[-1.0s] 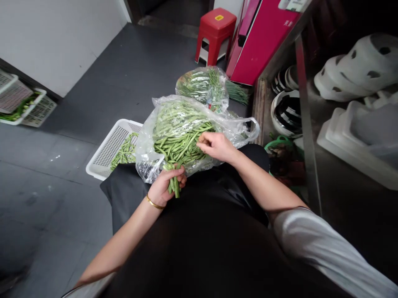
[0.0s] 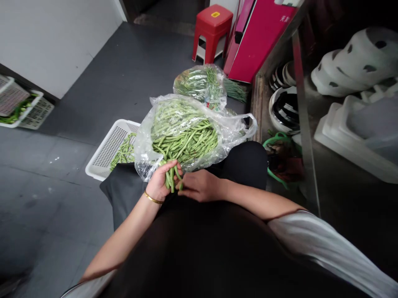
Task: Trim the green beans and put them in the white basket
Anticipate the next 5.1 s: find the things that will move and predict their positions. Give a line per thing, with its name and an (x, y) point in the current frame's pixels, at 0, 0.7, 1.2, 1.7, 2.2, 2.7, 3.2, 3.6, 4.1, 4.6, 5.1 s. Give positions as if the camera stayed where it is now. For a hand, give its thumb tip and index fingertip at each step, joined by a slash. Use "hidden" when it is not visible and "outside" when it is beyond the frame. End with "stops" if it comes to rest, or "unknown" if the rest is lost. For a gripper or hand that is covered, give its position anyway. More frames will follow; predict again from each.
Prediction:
handful of green beans: (171, 175) (177, 182) (167, 174) (166, 167) (163, 170) (170, 172) (173, 174) (170, 176) (169, 176) (175, 174) (176, 179)
left hand: (180, 163)/(179, 168) (191, 184)/(190, 181) (177, 170)/(177, 167) (180, 158)/(179, 159) (165, 158)/(167, 160) (181, 165)/(178, 163) (175, 163)/(171, 162) (184, 170)/(181, 171) (183, 176)/(184, 170) (186, 167)/(185, 166) (189, 173)/(185, 172)
right hand: (179, 193)/(182, 190) (189, 168)/(196, 172) (192, 143)/(189, 142) (192, 146)/(191, 146) (196, 150)/(200, 163) (180, 180)/(179, 178) (181, 175)/(183, 176) (191, 169)/(195, 169) (191, 156)/(199, 153) (194, 149)/(197, 154) (183, 127)/(188, 132)

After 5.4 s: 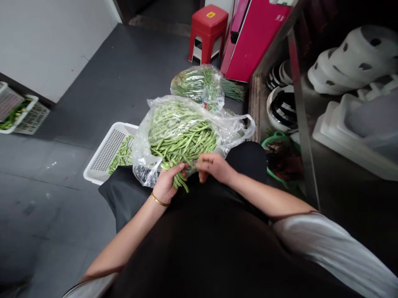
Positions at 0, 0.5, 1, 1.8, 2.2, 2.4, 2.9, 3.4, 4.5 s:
handful of green beans: (177, 175) (174, 176) (172, 180) (181, 178) (159, 181) (89, 142) hidden hidden hidden
left hand: (187, 165)/(185, 165) (182, 168)/(173, 167) (183, 175)/(177, 169) (187, 183)/(188, 177) (172, 182)/(170, 176) (111, 145)/(95, 134) (172, 162)/(169, 149) (191, 167)/(186, 171) (190, 172)/(186, 180)
right hand: (196, 162)/(202, 169) (205, 148)/(204, 164) (189, 157)/(189, 160) (194, 173)/(200, 175) (198, 196)/(203, 201) (203, 144)/(202, 139) (194, 139)/(194, 139) (195, 168)/(198, 172) (192, 150)/(187, 156)

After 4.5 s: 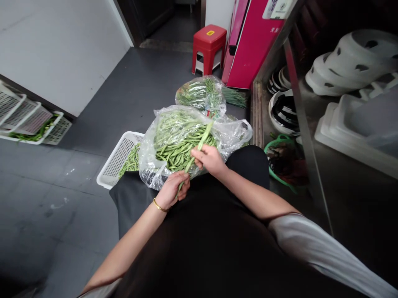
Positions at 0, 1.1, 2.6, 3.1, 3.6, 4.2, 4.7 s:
clear plastic bag of green beans: (187, 144) (187, 144) (171, 143) (175, 141) (173, 142) (178, 143) (173, 140)
handful of green beans: (186, 172) (173, 166) (122, 137) (111, 141) (121, 146) (126, 179) (91, 183)
left hand: (190, 174)/(187, 183) (182, 169)/(182, 166) (127, 138)/(124, 139) (121, 135)/(119, 142) (130, 146)/(127, 140) (131, 169)/(130, 172) (125, 176)/(122, 160)
right hand: (191, 154)/(187, 160) (199, 210)/(206, 209) (183, 122)/(181, 104) (199, 106)/(202, 114) (191, 151)/(185, 134) (213, 153)/(213, 144) (202, 132)/(203, 133)

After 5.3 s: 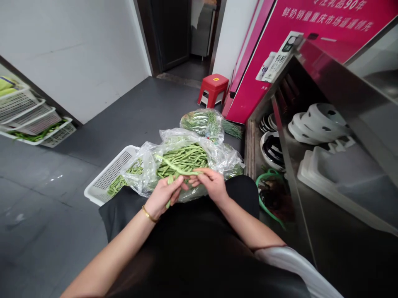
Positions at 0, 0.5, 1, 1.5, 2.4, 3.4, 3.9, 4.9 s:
handful of green beans: (170, 184) (170, 188) (170, 189) (176, 188) (168, 193) (169, 194) (177, 198) (175, 192)
left hand: (183, 179)/(188, 182) (181, 181)/(185, 182) (178, 177)/(177, 185) (187, 192)/(181, 193) (182, 183)/(180, 183) (182, 188)/(179, 188) (188, 204)/(183, 199) (184, 184)/(181, 184)
right hand: (201, 171)/(195, 168) (192, 172)/(187, 176) (183, 181)/(179, 182) (195, 192)/(195, 192) (189, 176)/(191, 183) (184, 185)/(193, 189) (185, 190)/(192, 196) (183, 182)/(187, 187)

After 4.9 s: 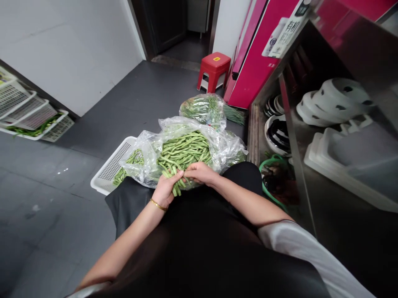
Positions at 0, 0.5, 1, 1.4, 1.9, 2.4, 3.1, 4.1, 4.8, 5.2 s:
handful of green beans: (176, 180) (171, 180) (175, 193) (174, 192) (172, 181) (171, 185) (176, 190) hidden hidden hidden
left hand: (185, 173)/(181, 173) (182, 175)/(175, 173) (183, 192)/(186, 186) (184, 192)/(185, 188) (181, 180)/(176, 176) (181, 183)/(176, 179) (188, 195)/(185, 186) (114, 158)/(111, 154) (194, 180)/(198, 179) (193, 181)/(191, 184)
right hand: (184, 170)/(188, 175) (187, 192)/(195, 199) (180, 170)/(186, 175) (181, 177)/(186, 178) (181, 191)/(183, 190) (179, 190)/(183, 187) (190, 188)/(194, 185) (203, 134)/(206, 137) (193, 176)/(190, 170) (189, 171)/(192, 172)

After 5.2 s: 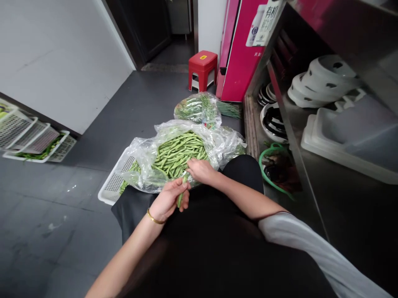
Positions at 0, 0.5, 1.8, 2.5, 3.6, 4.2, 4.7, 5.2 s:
handful of green beans: (183, 187) (177, 183) (171, 177) (170, 187) (173, 180) (170, 192) (167, 187) (171, 183)
left hand: (187, 182)/(187, 185) (186, 186)/(179, 190) (183, 177)/(181, 179) (179, 189)/(182, 186) (184, 181)/(179, 176) (182, 193)/(181, 190) (178, 185)/(179, 182) (180, 178)/(180, 178)
right hand: (186, 172)/(189, 173) (183, 183)/(192, 182) (198, 180)/(191, 182) (188, 205)/(192, 206) (178, 195)/(187, 191) (186, 175)/(190, 190) (181, 145)/(181, 145) (193, 200)/(197, 202)

